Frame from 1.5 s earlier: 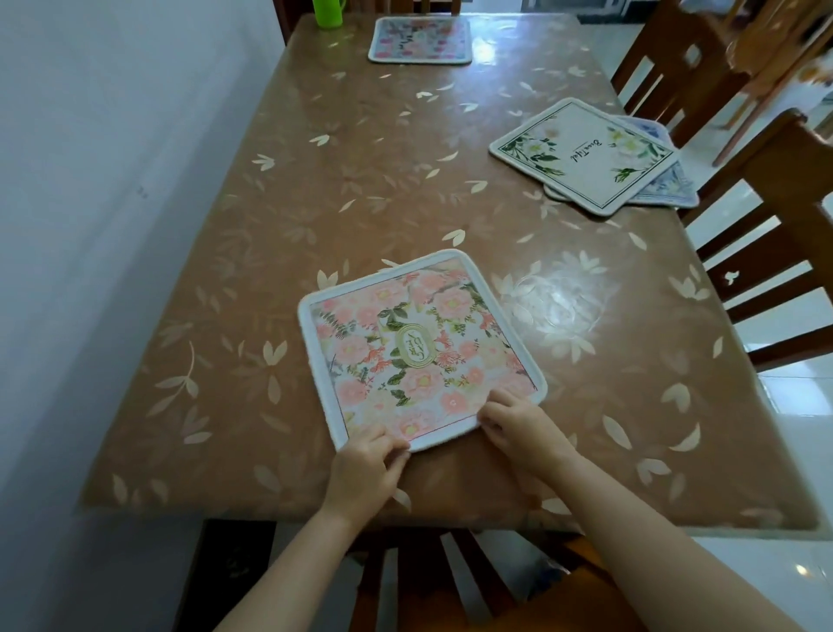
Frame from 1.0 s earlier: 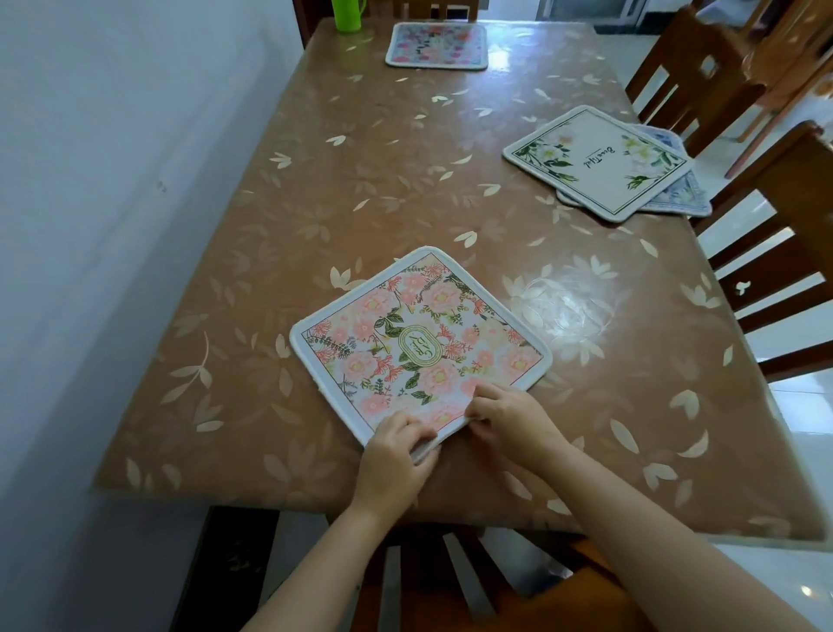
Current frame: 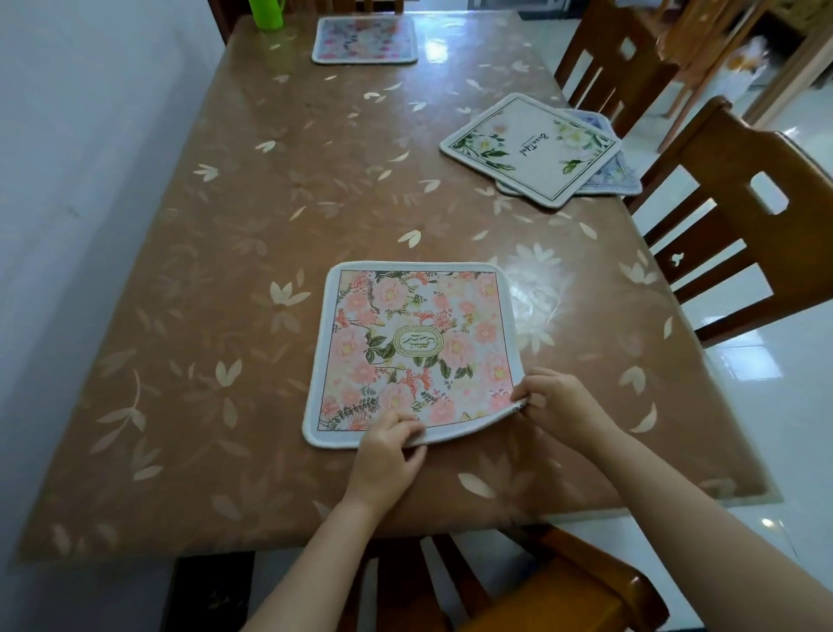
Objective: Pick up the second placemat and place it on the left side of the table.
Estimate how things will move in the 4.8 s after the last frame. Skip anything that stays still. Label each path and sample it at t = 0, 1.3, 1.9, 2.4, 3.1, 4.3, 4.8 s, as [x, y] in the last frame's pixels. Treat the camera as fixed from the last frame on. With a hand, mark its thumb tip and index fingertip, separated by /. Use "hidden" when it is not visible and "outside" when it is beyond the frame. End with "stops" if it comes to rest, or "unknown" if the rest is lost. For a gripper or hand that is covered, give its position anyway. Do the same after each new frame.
pink rose-patterned placemat: [418, 341] [359, 365] [385, 358] [413, 347] [424, 349] [347, 363] [362, 365]
left hand: [421, 443]/[422, 429] [373, 472]/[369, 461] [421, 453]/[416, 454] [433, 449]/[430, 435] [439, 441]/[440, 430] [336, 473]/[335, 471] [341, 475]/[341, 472]
right hand: [530, 405]/[517, 402] [437, 422]/[436, 423] [437, 448]/[436, 450] [508, 410]/[508, 408] [479, 428]/[474, 429] [427, 452]/[427, 448] [438, 462]/[437, 466]

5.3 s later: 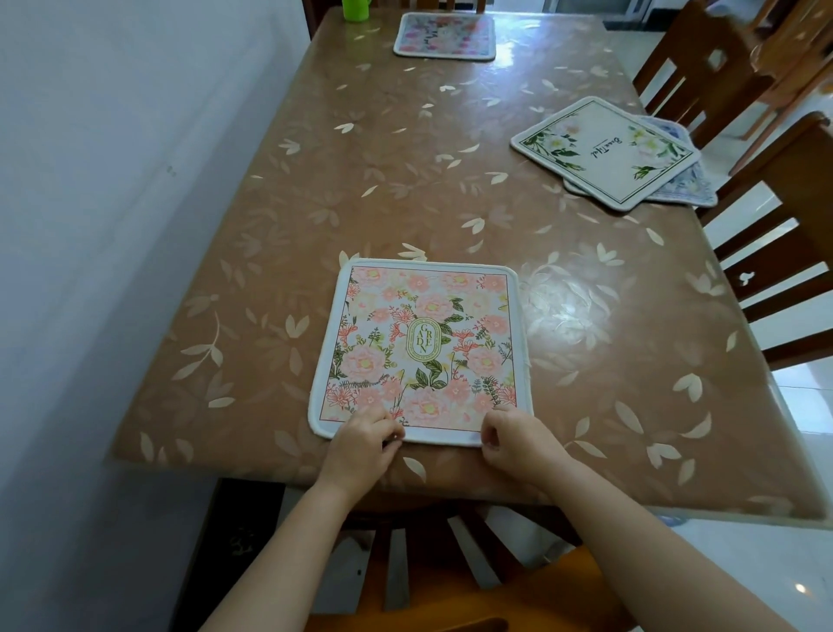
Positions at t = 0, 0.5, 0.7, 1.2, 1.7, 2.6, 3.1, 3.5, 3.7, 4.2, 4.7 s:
left hand: [398, 440]/[398, 435] [398, 438]/[398, 438] [398, 440]/[399, 439] [402, 443]/[402, 442] [406, 446]/[401, 442] [423, 357]/[413, 313] [410, 293]/[397, 264] [419, 334]/[403, 295] [420, 360]/[403, 317] [426, 414]/[409, 370] [515, 423]/[502, 396]
right hand: [490, 439]/[486, 441] [490, 437]/[489, 441] [492, 441]/[490, 444] [496, 448]/[492, 451] [495, 448]/[492, 447] [435, 382]/[434, 329] [445, 309]/[458, 270] [444, 363]/[454, 313] [445, 382]/[455, 333] [440, 415]/[453, 364] [542, 406]/[550, 366]

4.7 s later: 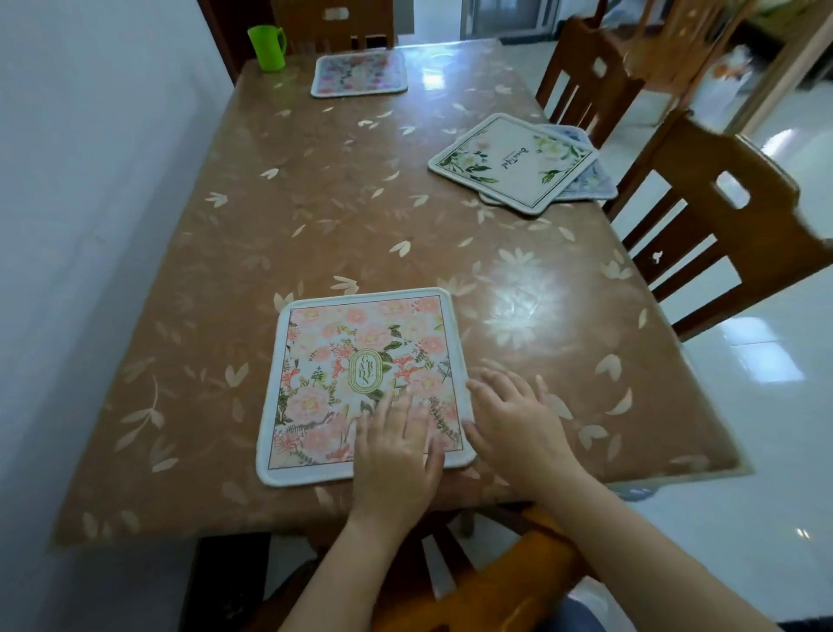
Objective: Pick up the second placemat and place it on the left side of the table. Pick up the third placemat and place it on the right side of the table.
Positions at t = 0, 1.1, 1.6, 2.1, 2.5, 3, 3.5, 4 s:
left hand: [434, 433]/[425, 409] outside outside outside outside outside [727, 78]/[708, 67] [631, 118]/[614, 109]
right hand: [461, 412]/[465, 373] outside outside outside outside outside [740, 62]/[723, 50] [642, 91]/[624, 83]

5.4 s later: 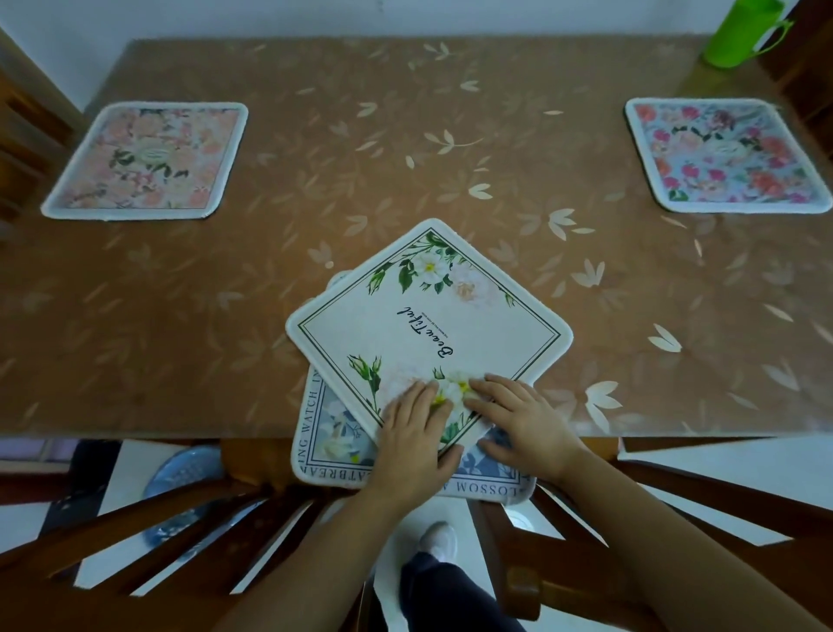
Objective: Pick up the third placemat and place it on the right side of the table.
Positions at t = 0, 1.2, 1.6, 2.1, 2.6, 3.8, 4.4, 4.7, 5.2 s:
white floral 'Beautiful' placemat: [428, 332] [404, 335] [400, 340] [480, 330] [617, 301] [639, 312] stops
blue floral placemat with lettered border: [397, 410] [397, 410] [397, 410] [397, 410] [397, 410] [397, 410] [397, 410] [397, 410] [417, 371]
left hand: [460, 441]/[447, 397] [370, 407]/[383, 399] [359, 409]/[365, 402] [470, 374]/[475, 365] [641, 344]/[639, 342] [616, 419]/[609, 384] [476, 472]/[465, 419] [473, 493]/[462, 432] [460, 489]/[460, 436]
right hand: [482, 447]/[471, 403] [451, 399]/[445, 389] [430, 395]/[427, 386] [541, 373]/[538, 364] [698, 343]/[698, 343] [655, 411]/[654, 393] [505, 456]/[501, 430] [506, 486]/[488, 439] [511, 500]/[482, 444]

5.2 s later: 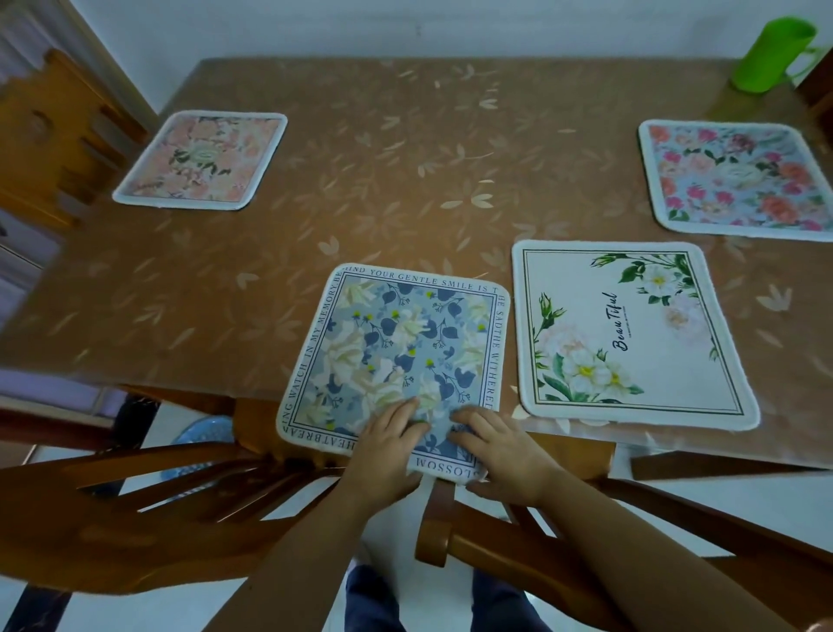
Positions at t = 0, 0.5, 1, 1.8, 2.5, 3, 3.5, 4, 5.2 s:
blue floral placemat with lettered border: [401, 358] [391, 340] [392, 340] [323, 313] [319, 290] [306, 279] [222, 281] [260, 286] [308, 298]
left hand: [420, 465]/[428, 418] [416, 437]/[419, 395] [395, 431]/[406, 400] [278, 369]/[282, 364] [273, 328]/[273, 320] [246, 309]/[237, 302] [191, 317]/[190, 315] [247, 341]/[250, 335] [318, 363]/[319, 361]
right hand: [465, 481]/[445, 428] [482, 449]/[478, 435] [427, 433]/[425, 397] [336, 374]/[339, 368] [345, 327]/[344, 320] [337, 310]/[337, 310] [252, 301]/[245, 293] [315, 321]/[309, 317] [333, 364]/[334, 362]

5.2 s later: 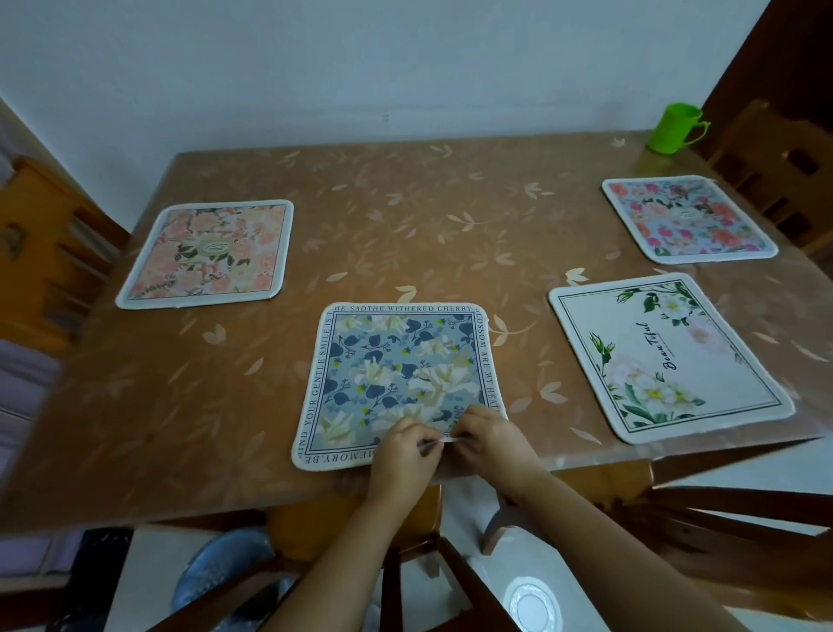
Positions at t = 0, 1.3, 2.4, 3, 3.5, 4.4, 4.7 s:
blue floral placemat with lettered border: [401, 375] [364, 364] [366, 369] [362, 372] [342, 373] stops
left hand: [439, 440]/[440, 437] [349, 457]/[346, 448] [316, 462]/[312, 460] [314, 461]/[310, 462] [291, 467]/[287, 470] stops
right hand: [458, 437]/[456, 435] [428, 442]/[432, 439] [421, 445]/[428, 443] [422, 446]/[425, 444] [403, 446]/[403, 442] [411, 452]/[421, 450] [410, 451]/[420, 450]

